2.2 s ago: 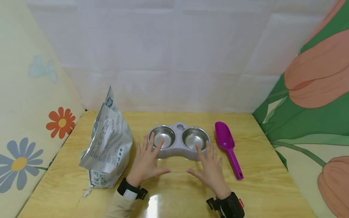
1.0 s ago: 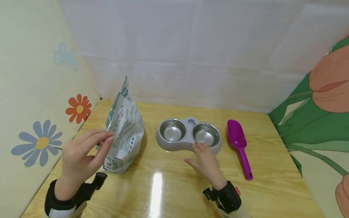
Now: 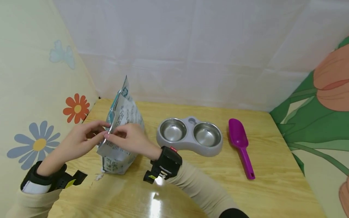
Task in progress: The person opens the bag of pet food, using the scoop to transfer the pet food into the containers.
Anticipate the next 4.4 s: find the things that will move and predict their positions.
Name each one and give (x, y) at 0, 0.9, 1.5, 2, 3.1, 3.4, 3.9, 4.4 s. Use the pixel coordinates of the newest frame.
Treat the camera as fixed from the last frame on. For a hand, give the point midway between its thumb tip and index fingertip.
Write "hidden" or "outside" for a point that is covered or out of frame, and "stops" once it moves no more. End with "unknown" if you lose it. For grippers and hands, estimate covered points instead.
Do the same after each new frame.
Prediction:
left hand: (115, 131) (116, 134) (115, 133) (119, 122) (112, 117) (116, 118) (117, 109) (110, 107)
right hand: (114, 140) (127, 139) (129, 137) (126, 133) (131, 133) (128, 125) (127, 117) (132, 117)

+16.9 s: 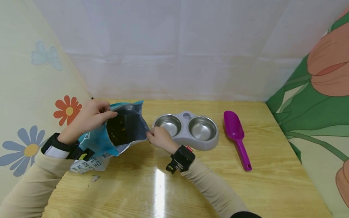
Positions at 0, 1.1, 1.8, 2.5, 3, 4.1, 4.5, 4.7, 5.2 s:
magenta plastic scoop: (236, 136) (236, 136) (236, 136) (235, 136) (234, 135) (225, 133) (215, 132) (211, 132) (192, 132)
left hand: (119, 115) (124, 121) stops
right hand: (156, 138) (201, 142) (248, 148) (246, 151) (250, 153) (244, 151) (237, 147) (233, 146) (216, 145)

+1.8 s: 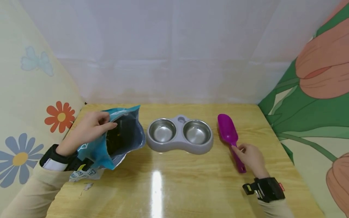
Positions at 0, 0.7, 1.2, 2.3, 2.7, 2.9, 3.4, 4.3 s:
magenta plastic scoop: (231, 139) (229, 139) (228, 138) (219, 136) (209, 135) (206, 135) (187, 135) (153, 137)
right hand: (242, 150) (241, 153) (244, 154) (238, 153) (231, 149) (227, 149) (211, 147) (182, 145)

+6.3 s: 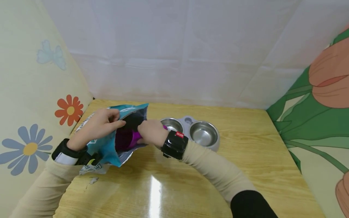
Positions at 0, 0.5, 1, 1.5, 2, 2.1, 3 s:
magenta plastic scoop: (129, 139) (129, 140) (127, 142) (126, 143) stops
right hand: (148, 140) (146, 137) (142, 133) (137, 133) (134, 136) stops

